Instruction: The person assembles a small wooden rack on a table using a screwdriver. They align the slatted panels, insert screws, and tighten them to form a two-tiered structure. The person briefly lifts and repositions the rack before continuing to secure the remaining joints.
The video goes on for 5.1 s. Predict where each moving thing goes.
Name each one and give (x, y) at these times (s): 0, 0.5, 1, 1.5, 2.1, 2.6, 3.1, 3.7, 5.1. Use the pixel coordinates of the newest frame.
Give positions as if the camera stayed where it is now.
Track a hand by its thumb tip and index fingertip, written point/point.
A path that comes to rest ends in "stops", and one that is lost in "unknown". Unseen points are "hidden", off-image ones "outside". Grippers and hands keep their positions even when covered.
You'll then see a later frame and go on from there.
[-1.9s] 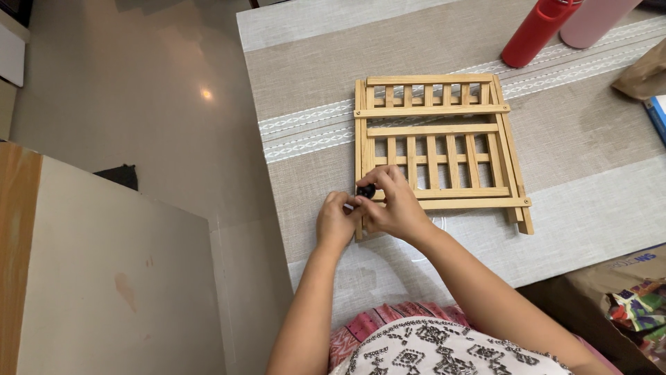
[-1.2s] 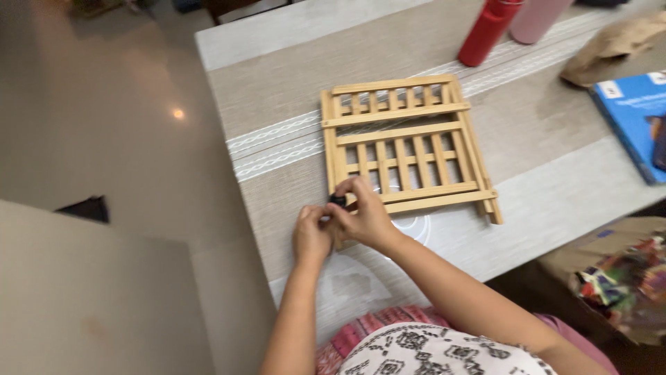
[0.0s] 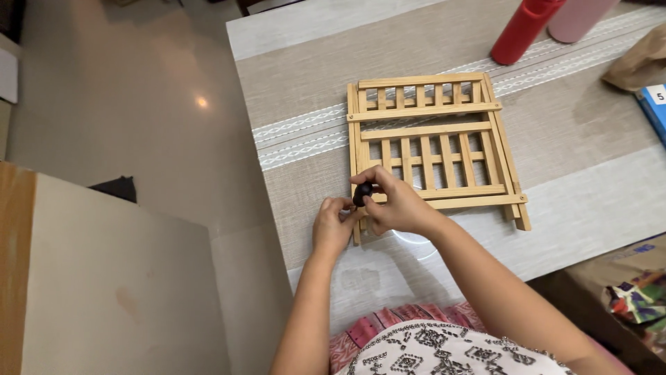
black-handled screwdriver: (362, 194) (360, 197) (362, 192) (363, 196) (364, 192) (380, 184) (402, 217) (450, 218) (567, 135)
small dark screw: hidden hidden hidden hidden hidden (361, 205) (377, 235) (429, 204) (549, 121)
left hand: (362, 212)/(352, 208) (361, 209)/(353, 206) (361, 210)/(355, 205) (360, 212)/(354, 209) (362, 211)/(355, 208) (363, 209)/(357, 209) (377, 238)/(376, 237) (415, 244)/(412, 241) (542, 194)/(539, 161)
right hand: (364, 200)/(357, 183) (352, 206)/(358, 193) (373, 196)/(360, 184) (356, 199)/(356, 176) (371, 198)/(358, 179) (380, 169)/(377, 146) (405, 198)/(402, 208) (446, 234)/(441, 206) (554, 135)/(560, 140)

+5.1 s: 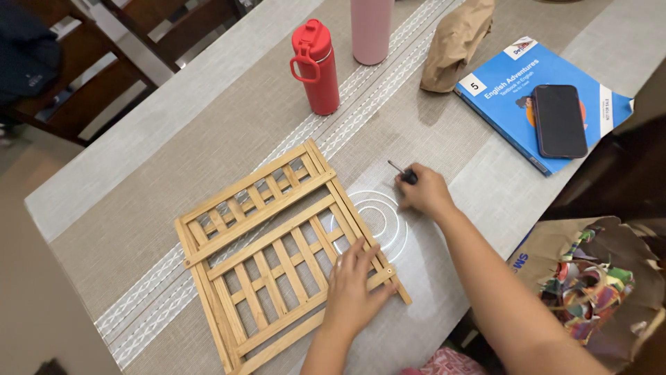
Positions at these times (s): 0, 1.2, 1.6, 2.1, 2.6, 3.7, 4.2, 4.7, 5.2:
black-handled screwdriver: (408, 176) (376, 263) (356, 314) (351, 319) (348, 309) (351, 309) (351, 320) (350, 306) (346, 306)
small dark screw: (390, 162) (387, 176) stops
left hand: (391, 281)/(375, 245) (321, 322)/(333, 292) (344, 350)/(319, 302) (349, 340)/(323, 300) (352, 336)/(325, 297) (348, 330)/(330, 301) (351, 329)/(335, 301) (353, 325)/(336, 294) (353, 320)/(339, 299)
right hand: (395, 182)/(405, 181) (372, 264)/(361, 260) (354, 327)/(344, 308) (353, 331)/(343, 314) (338, 312)/(355, 301) (352, 314)/(355, 299) (352, 325)/(353, 312) (357, 317)/(341, 300) (346, 306)/(358, 292)

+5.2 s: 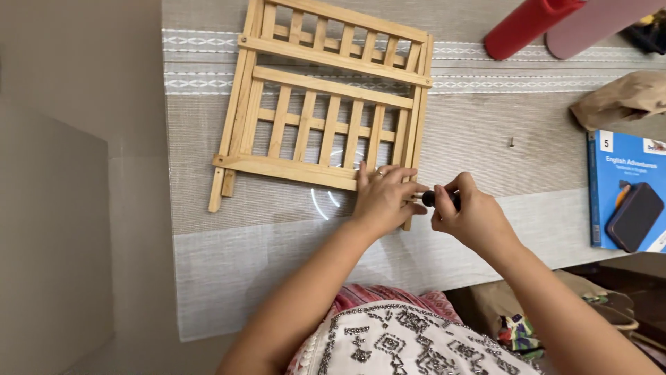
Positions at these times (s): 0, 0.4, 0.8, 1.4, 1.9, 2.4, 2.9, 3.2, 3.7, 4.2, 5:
black-handled screwdriver: (432, 198) (437, 200) (435, 197) (440, 199) (441, 201) (432, 194) (436, 200) (437, 191) (433, 201) (441, 199) (438, 163)
slatted wooden rack: (328, 105) (328, 105) (328, 105) (328, 105) (328, 105) (328, 105) (328, 105) (328, 105) (328, 105) (328, 105) (309, 98)
wooden crossbar slat: (315, 175) (315, 175) (315, 175) (315, 175) (315, 175) (303, 166) (316, 179) (315, 174) (311, 178) (313, 175) (305, 153)
left hand: (423, 213)/(423, 191) (409, 213)/(418, 191) (417, 216)/(421, 192) (419, 200)/(423, 196) (419, 199)/(425, 195) (371, 193)/(374, 178) (420, 213)/(420, 185) (433, 205)/(435, 187) (425, 216)/(430, 195) (411, 216)/(415, 173) (372, 159)/(382, 155)
right hand: (439, 196)/(450, 197) (437, 205)/(445, 196) (450, 212)/(433, 202) (438, 207)/(452, 190) (447, 219)/(445, 194) (434, 206)/(432, 189) (432, 215)/(431, 187) (432, 197)/(453, 190) (438, 219)/(427, 204) (436, 209)/(442, 191) (435, 173)/(441, 159)

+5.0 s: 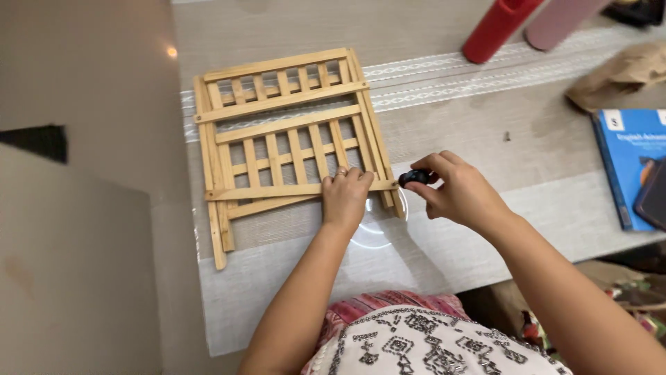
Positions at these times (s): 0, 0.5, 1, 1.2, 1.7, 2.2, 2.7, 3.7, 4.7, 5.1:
left hand: (361, 184)/(369, 179) (374, 200)/(372, 174) (415, 186)/(409, 149) (417, 182)/(404, 161) (413, 190)/(409, 165) (407, 187)/(411, 162) (411, 181)/(394, 167) (411, 189)/(407, 164) (379, 184)/(391, 163) (373, 191)/(383, 168)
right hand: (410, 188)/(415, 174) (408, 187)/(406, 169) (425, 189)/(404, 171) (406, 182)/(408, 160) (409, 187)/(400, 170) (408, 179)/(403, 167) (398, 180)/(402, 157) (402, 167)/(420, 157) (405, 165)/(412, 151) (401, 170)/(410, 156)

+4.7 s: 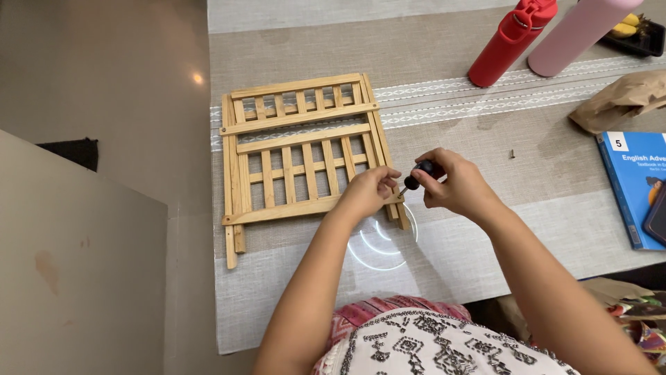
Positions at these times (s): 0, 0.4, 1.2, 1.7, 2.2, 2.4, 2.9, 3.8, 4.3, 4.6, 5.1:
black-handled screwdriver: (416, 178) (414, 179) (406, 188) (417, 191) (414, 188) (416, 183) (411, 178) (416, 178) (416, 181) (416, 181) (420, 189)
left hand: (387, 193)/(399, 174) (381, 201)/(392, 179) (412, 201)/(409, 182) (420, 205)/(406, 188) (420, 200)/(406, 184) (422, 198)/(405, 183) (421, 198)/(402, 183) (418, 194)/(413, 175) (389, 203)/(383, 181) (380, 205)/(376, 191) (381, 207)/(376, 193)
right hand: (412, 175)/(419, 162) (409, 181)/(417, 167) (425, 209)/(392, 177) (407, 195)/(417, 185) (412, 195)/(415, 173) (409, 188)/(416, 178) (412, 187)/(410, 164) (420, 190)/(409, 171) (419, 175)/(425, 164) (422, 193)/(404, 176) (444, 219)/(402, 190)

